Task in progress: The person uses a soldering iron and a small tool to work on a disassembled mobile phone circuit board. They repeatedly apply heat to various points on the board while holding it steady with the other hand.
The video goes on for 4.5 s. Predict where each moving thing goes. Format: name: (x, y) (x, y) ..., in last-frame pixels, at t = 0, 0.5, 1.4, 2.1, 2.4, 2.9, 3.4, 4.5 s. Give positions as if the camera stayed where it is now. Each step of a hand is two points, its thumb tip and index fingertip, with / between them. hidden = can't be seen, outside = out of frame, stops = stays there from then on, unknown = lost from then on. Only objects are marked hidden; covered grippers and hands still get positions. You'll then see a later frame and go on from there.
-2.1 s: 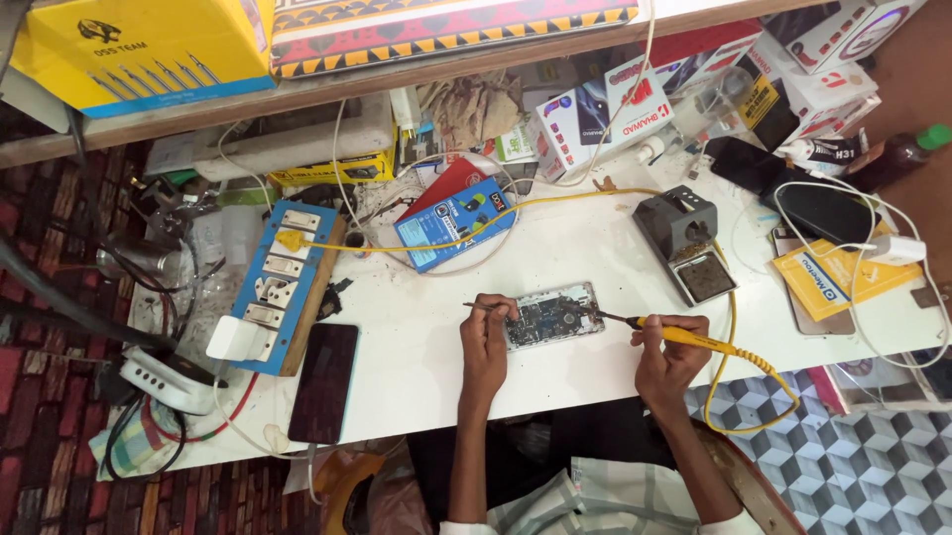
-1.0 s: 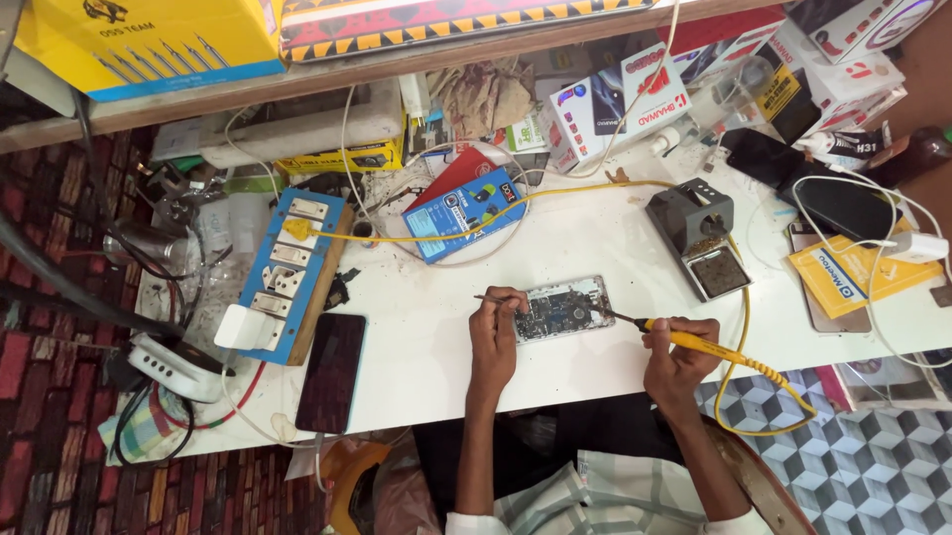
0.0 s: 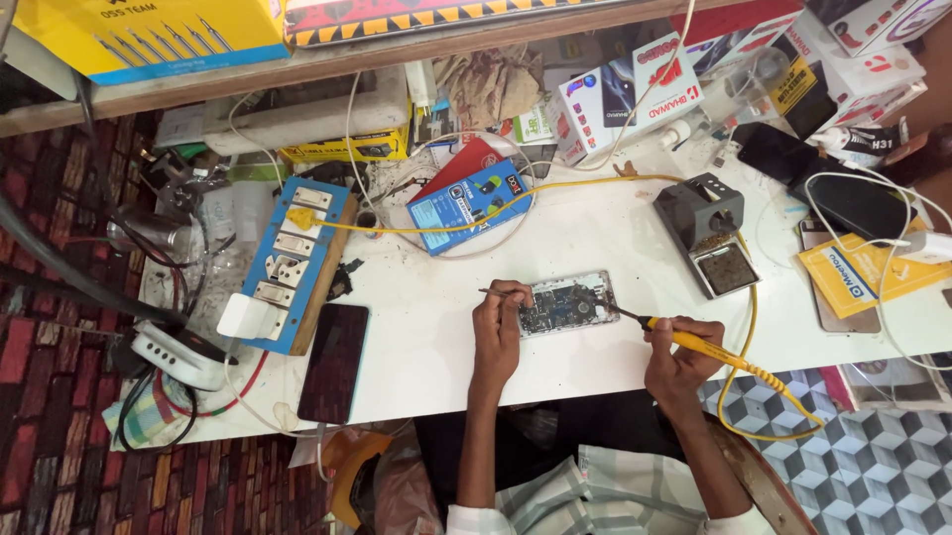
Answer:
yellow soldering iron: (681, 336) (686, 337) (682, 334) (693, 325) (696, 325) (696, 323) (697, 313) (697, 308)
right hand: (662, 321)/(679, 323) (668, 319)/(686, 322) (661, 318)/(679, 320) (681, 309)/(691, 315) (680, 307)/(677, 316) (688, 304)/(695, 311) (697, 297)/(702, 304) (701, 291)/(701, 300)

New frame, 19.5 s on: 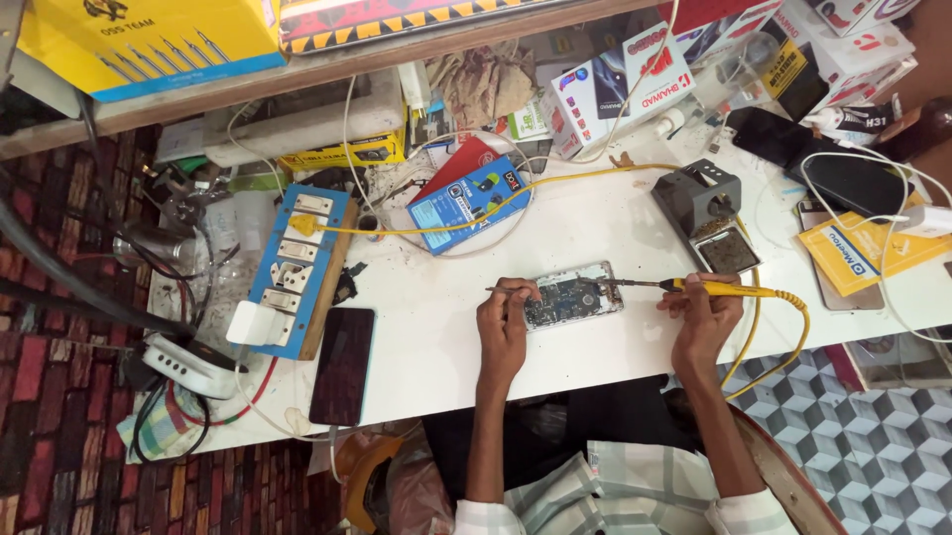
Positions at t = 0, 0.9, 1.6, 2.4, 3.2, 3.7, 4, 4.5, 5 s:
right hand: (692, 276)/(693, 278) (708, 277)/(699, 281) (707, 289)/(705, 289) (707, 284)/(703, 291) (706, 285)/(703, 292) (703, 286)/(702, 291) (704, 289)/(702, 293) (700, 283)/(699, 291) (704, 281)/(701, 288)

